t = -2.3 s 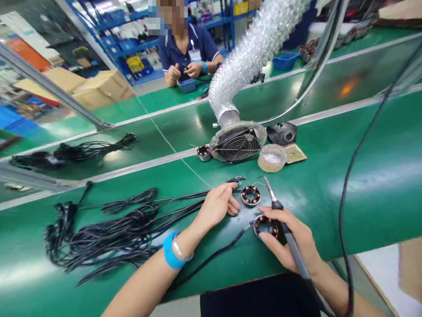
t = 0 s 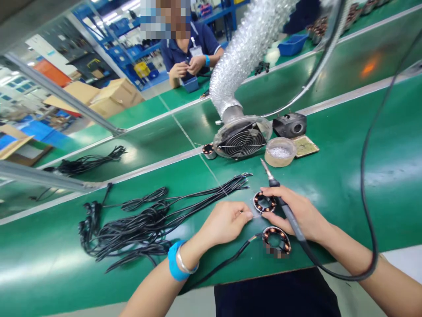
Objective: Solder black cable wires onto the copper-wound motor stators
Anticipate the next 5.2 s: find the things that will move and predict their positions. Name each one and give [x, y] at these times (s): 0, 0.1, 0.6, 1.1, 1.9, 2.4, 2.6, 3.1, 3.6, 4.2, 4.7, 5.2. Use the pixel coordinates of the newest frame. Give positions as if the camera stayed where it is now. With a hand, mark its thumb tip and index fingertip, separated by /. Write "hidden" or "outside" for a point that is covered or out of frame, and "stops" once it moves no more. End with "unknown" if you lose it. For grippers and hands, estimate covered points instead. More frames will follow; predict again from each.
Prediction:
soldering iron: [284, 206] [287, 207] [288, 210] [286, 206] [291, 205] [279, 209] [287, 202] [284, 202] [282, 205] [277, 208] [279, 210] [274, 220]
black power cable: hidden hidden [182, 219] [135, 236] [202, 219] [174, 230] [183, 232] [186, 229] [184, 233] [185, 234] [186, 235] [180, 234]
left hand: [253, 214]/[249, 222] [259, 214]/[257, 226] [220, 202]/[218, 198] [156, 198]/[154, 201] [204, 199]/[203, 203] [234, 203]/[242, 199] [250, 198]/[252, 214] [252, 199]/[254, 214] [251, 203]/[251, 211] [247, 204]/[256, 199] [251, 206]/[249, 208] [244, 200]/[241, 212]
right hand: [268, 211]/[266, 194] [268, 212]/[266, 194] [267, 215]/[266, 194] [267, 214]/[265, 195] [267, 210]/[268, 191] [253, 206]/[256, 197] [262, 202]/[263, 190] [259, 203]/[261, 190] [257, 206]/[258, 195] [255, 209]/[254, 199] [257, 205]/[257, 196] [249, 213]/[249, 200]

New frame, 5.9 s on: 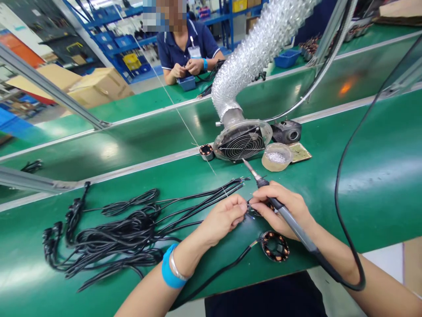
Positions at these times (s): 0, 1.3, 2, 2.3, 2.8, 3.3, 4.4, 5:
soldering iron: [282, 211] [315, 207] [314, 205] [314, 204] [308, 215] [311, 227] [271, 211] [274, 210]
black power cable: [173, 239] [173, 237] [184, 222] [184, 223] [185, 223] [186, 222] [183, 225] [180, 241]
left hand: [252, 204]/[243, 211] [239, 197]/[236, 204] [241, 196]/[237, 205] [241, 197]/[237, 205] [242, 197]/[238, 205] [241, 197]/[238, 205] [246, 201]/[242, 209] [243, 201]/[239, 210]
right hand: [256, 203]/[254, 199] [285, 201]/[278, 194] [285, 199]/[278, 194] [284, 198]/[278, 193] [279, 209]/[272, 202] [281, 218]/[274, 208] [252, 200]/[244, 197] [255, 205]/[249, 193]

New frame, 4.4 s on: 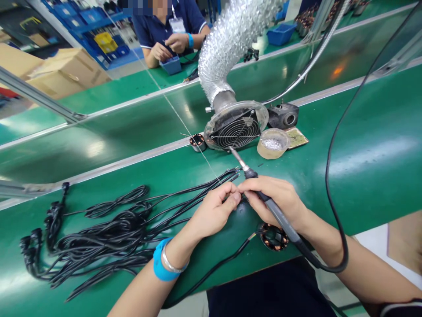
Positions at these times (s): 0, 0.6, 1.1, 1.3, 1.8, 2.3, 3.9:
soldering iron: [269, 203] [272, 201] [268, 203] [283, 205] [321, 209] [318, 213] [272, 215]
copper-wound stator: [253, 195] [256, 195] [257, 195] [257, 196] [259, 196] [259, 196] [248, 205]
black power cable: [175, 224] [173, 242] stops
right hand: [248, 192]/[240, 190] [252, 196]/[245, 184] [252, 193]/[244, 185] [261, 196]/[254, 185] [288, 202]/[279, 198] [285, 207]/[275, 202] [253, 201]/[245, 203]

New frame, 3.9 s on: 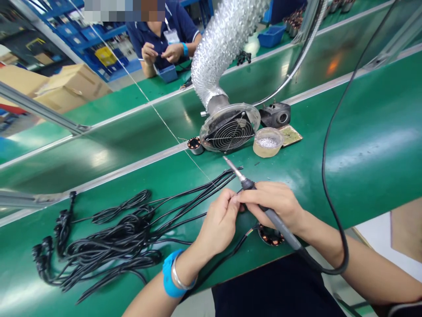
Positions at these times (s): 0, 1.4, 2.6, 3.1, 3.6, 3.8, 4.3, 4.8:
soldering iron: [266, 210] [275, 204] [322, 227] [331, 237] [322, 237] [320, 239] [325, 200] [298, 195]
copper-wound stator: [245, 203] [250, 193] stops
right hand: [248, 198]/[240, 201] [252, 196]/[247, 189] [285, 215]/[278, 209] [289, 220]/[282, 211] [286, 222]/[276, 214] [285, 224]/[275, 215] [290, 184]/[290, 171] [272, 185]/[268, 177]

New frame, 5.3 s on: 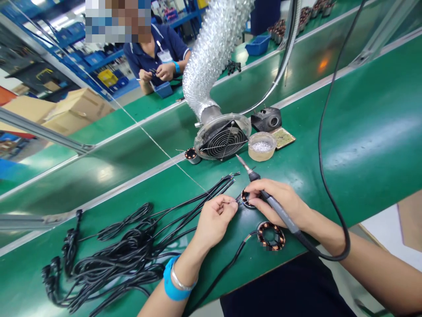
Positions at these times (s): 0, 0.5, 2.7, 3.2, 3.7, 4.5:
soldering iron: [270, 201] [265, 202] hidden hidden [236, 209] hidden
copper-wound stator: [271, 236] [271, 236] hidden hidden [202, 241] [170, 135]
copper-wound stator: [249, 198] [246, 198] hidden hidden [192, 213] [163, 124]
black power cable: [208, 291] [208, 291] [132, 298] [133, 313] outside [95, 157]
black power cable: [185, 233] [187, 229] [126, 298] [125, 313] outside [96, 148]
left hand: [239, 203]/[236, 208] [241, 201]/[243, 202] [122, 271]/[126, 256] outside/[118, 306] outside [77, 194]/[90, 202]

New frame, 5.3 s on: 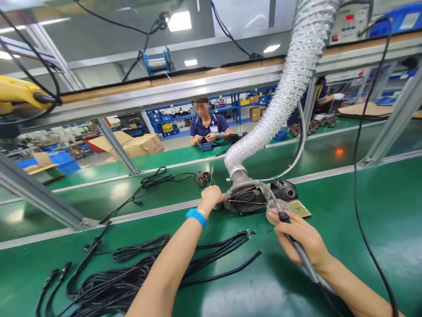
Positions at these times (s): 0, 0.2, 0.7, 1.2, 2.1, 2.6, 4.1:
soldering iron: [295, 242] [327, 261] [318, 265] [304, 277] [296, 287] [293, 286] [301, 272]
copper-wound stator: [215, 204] [214, 204] [262, 268] [281, 270] [279, 284] [276, 284] [290, 279]
copper-wound stator: hidden hidden [257, 242] [284, 240] stops
right hand: [282, 229]/[277, 233] [305, 242]/[302, 243] [299, 253]/[298, 246] [291, 286]/[287, 257] [275, 295]/[279, 267] [276, 299]/[277, 268] [278, 274]/[278, 253]

